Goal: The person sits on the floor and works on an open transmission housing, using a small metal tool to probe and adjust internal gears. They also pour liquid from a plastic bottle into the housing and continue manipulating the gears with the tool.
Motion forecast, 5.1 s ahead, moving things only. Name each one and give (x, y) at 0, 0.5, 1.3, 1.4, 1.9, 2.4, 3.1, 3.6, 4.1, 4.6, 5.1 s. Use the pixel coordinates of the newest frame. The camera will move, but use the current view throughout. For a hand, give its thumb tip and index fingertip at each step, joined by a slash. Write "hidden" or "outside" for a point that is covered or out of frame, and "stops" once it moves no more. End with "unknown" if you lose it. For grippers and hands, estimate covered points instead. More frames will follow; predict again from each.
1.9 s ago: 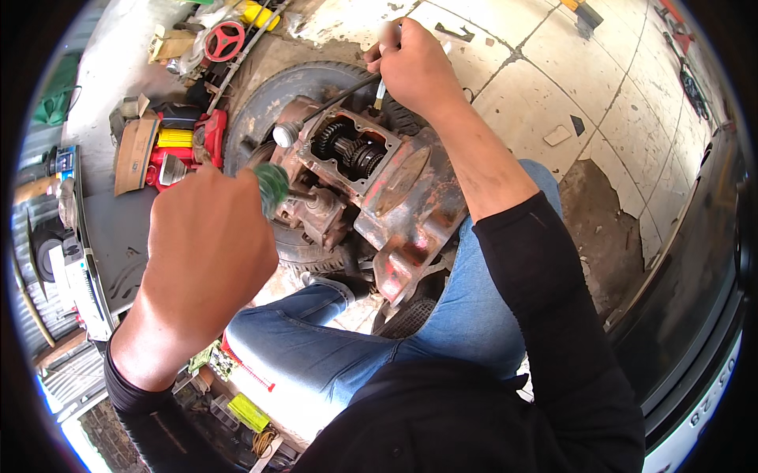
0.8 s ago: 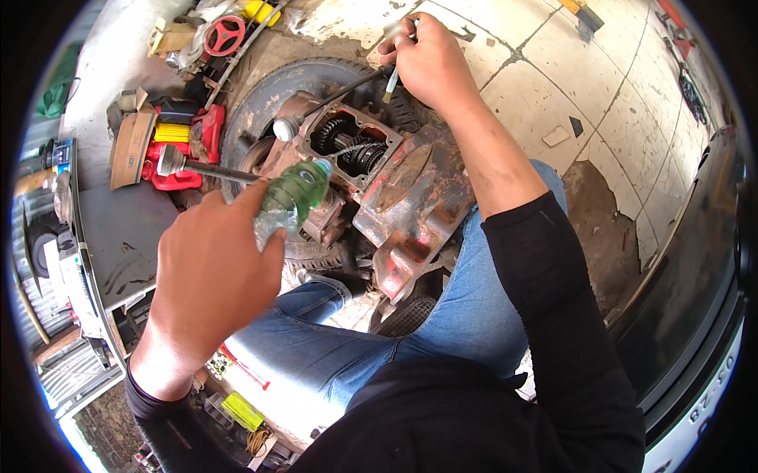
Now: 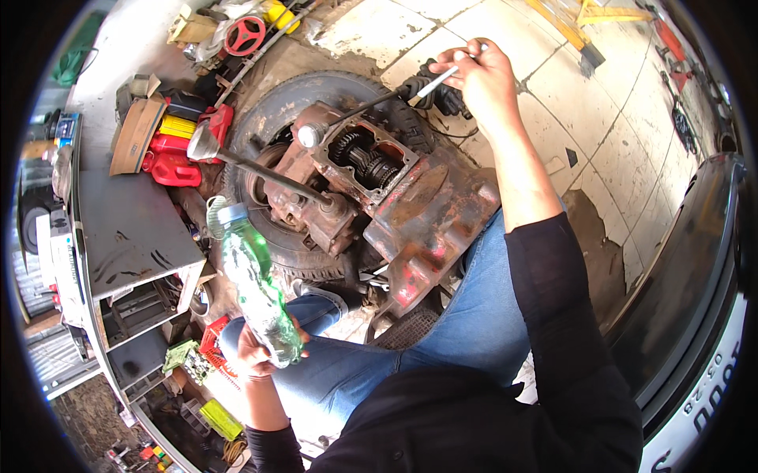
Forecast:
plastic bottle of green liquid with blue cap: (257, 287) (167, 255) (238, 172) (236, 170) (245, 161) stops
small brush with thin silver handle: (438, 80) (437, 78) (423, 98) (415, 102) (385, 131) (384, 139) (383, 136) (381, 139) (381, 145) (375, 134) (383, 143)
left hand: (263, 350)/(278, 307) (232, 232)/(218, 223) (306, 175)/(274, 165) (302, 185)/(266, 176) (324, 210)/(291, 220) (295, 225)/(297, 226) (312, 190)/(297, 226) (300, 195)/(296, 227) stops
right hand: (460, 52)/(462, 52) (465, 50)/(471, 51) (427, 70)/(421, 71) (412, 74)/(407, 76) (385, 114)/(390, 118) (385, 122)/(387, 127) (383, 121)/(384, 125) (378, 125)/(380, 126) (377, 128)/(381, 132) (378, 118)/(375, 121) (387, 125)/(383, 125)

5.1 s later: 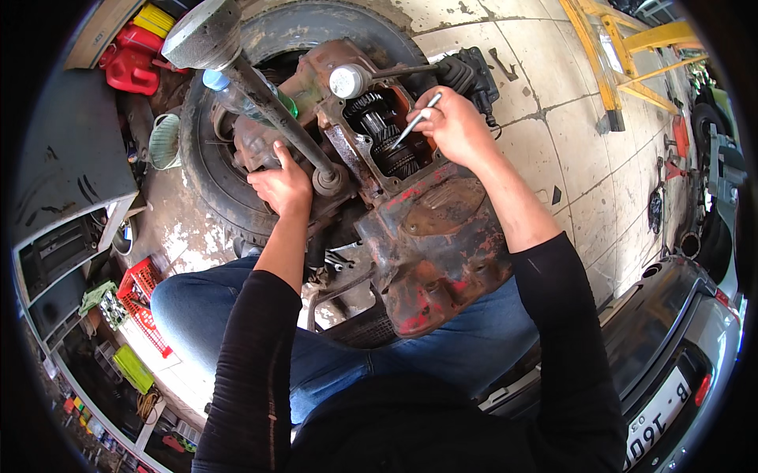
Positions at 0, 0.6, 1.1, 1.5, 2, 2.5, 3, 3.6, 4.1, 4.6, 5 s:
small brush with thin silver handle: (415, 122) (416, 122) (415, 123) (421, 111) (412, 110) (416, 111) (422, 112) (425, 122) (409, 130) (420, 129) (407, 138)
right hand: (429, 105)/(423, 102) (428, 111)/(422, 109) (417, 111)/(412, 109) (422, 100)/(421, 102) (419, 98)/(420, 99) (424, 92)/(426, 95) (422, 98)/(425, 100) (424, 108)/(425, 107) (417, 115)/(419, 115) (418, 120)/(422, 117) (415, 123)/(418, 123)

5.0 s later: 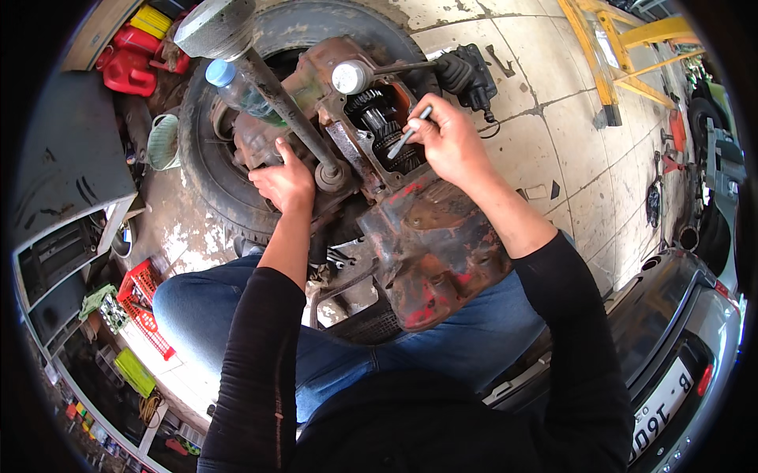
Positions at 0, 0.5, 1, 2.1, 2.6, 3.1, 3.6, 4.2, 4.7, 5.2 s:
small brush with thin silver handle: (409, 134) (417, 123) (409, 125) (414, 124) (415, 115) (427, 106) (409, 114) (402, 117) (402, 116) (403, 108)
right hand: (416, 118)/(419, 118) (419, 111)/(424, 110) (416, 112)/(420, 110) (420, 109)/(417, 109) (422, 107)/(419, 102) (432, 99)/(430, 94) (420, 105)/(416, 97) (419, 114)/(417, 110) (416, 105)/(418, 105) (415, 107)/(415, 106)

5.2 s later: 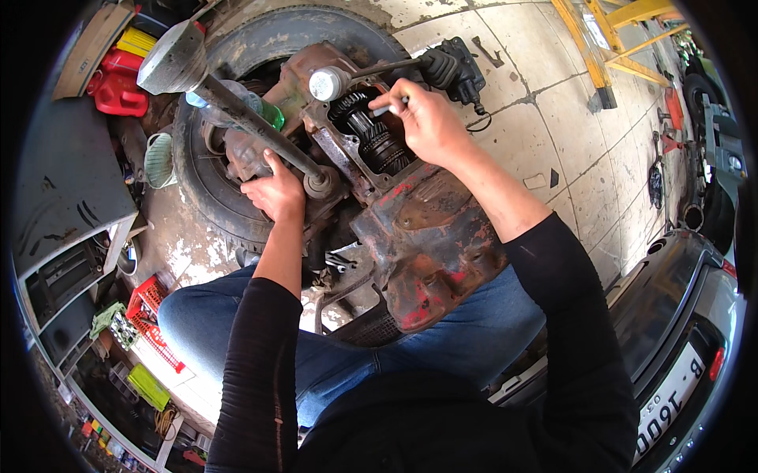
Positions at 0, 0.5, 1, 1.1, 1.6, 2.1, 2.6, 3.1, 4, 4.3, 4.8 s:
small brush with thin silver handle: (385, 109) (381, 120) (379, 124) (379, 123) (384, 122) (388, 115) (389, 119) (391, 109) (385, 120) (396, 96) (374, 97)
right hand: (398, 107)/(398, 105) (391, 121)/(384, 115) (392, 121)/(385, 117) (391, 124)/(384, 120) (391, 116)/(392, 112) (398, 103)/(401, 107) (397, 108)/(400, 107) (389, 103)/(395, 111) (387, 108)/(392, 115) (397, 81)/(391, 72) (377, 90)/(376, 91)

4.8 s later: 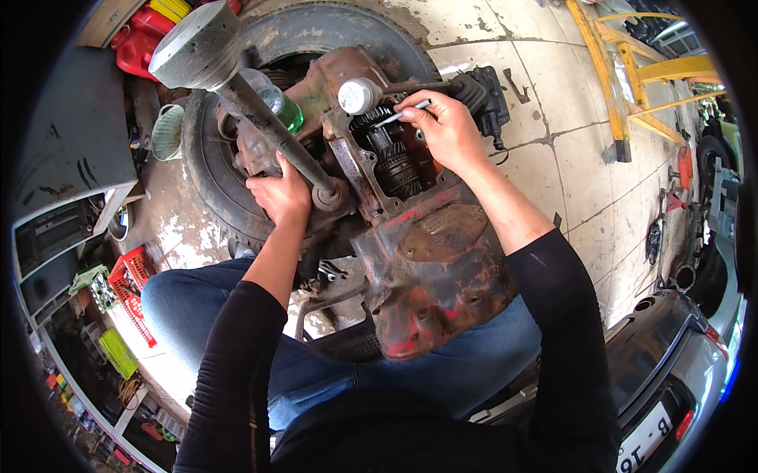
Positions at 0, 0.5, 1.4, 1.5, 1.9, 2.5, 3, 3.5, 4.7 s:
right hand: (405, 109)/(404, 109) (419, 100)/(417, 102) (410, 108)/(407, 108) (410, 110)/(408, 110) (411, 112)/(409, 111) (409, 111)/(408, 107) (405, 111)/(404, 108) (402, 112)/(400, 108) (390, 115)/(390, 110)

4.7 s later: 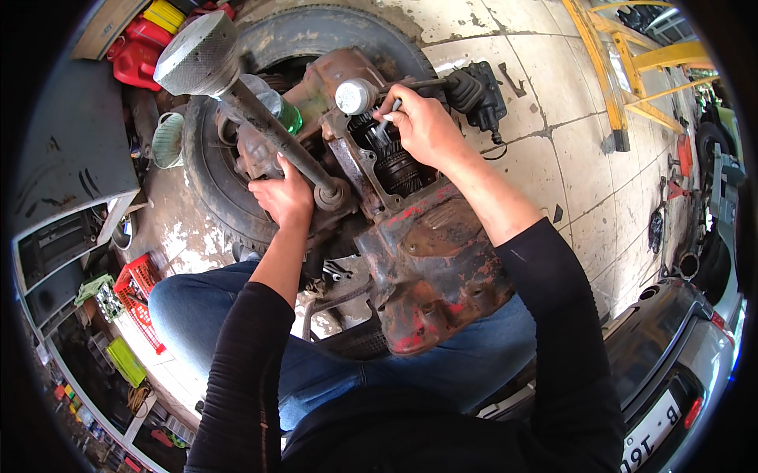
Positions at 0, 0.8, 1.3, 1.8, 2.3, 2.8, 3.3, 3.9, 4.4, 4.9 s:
right hand: (388, 114)/(387, 109) (394, 113)/(390, 110) (399, 103)/(399, 100) (402, 104)/(399, 101) (402, 101)/(401, 98) (405, 107)/(398, 103) (404, 113)/(400, 113) (402, 116)/(396, 115) (397, 115)/(392, 115) (389, 119)/(385, 116)

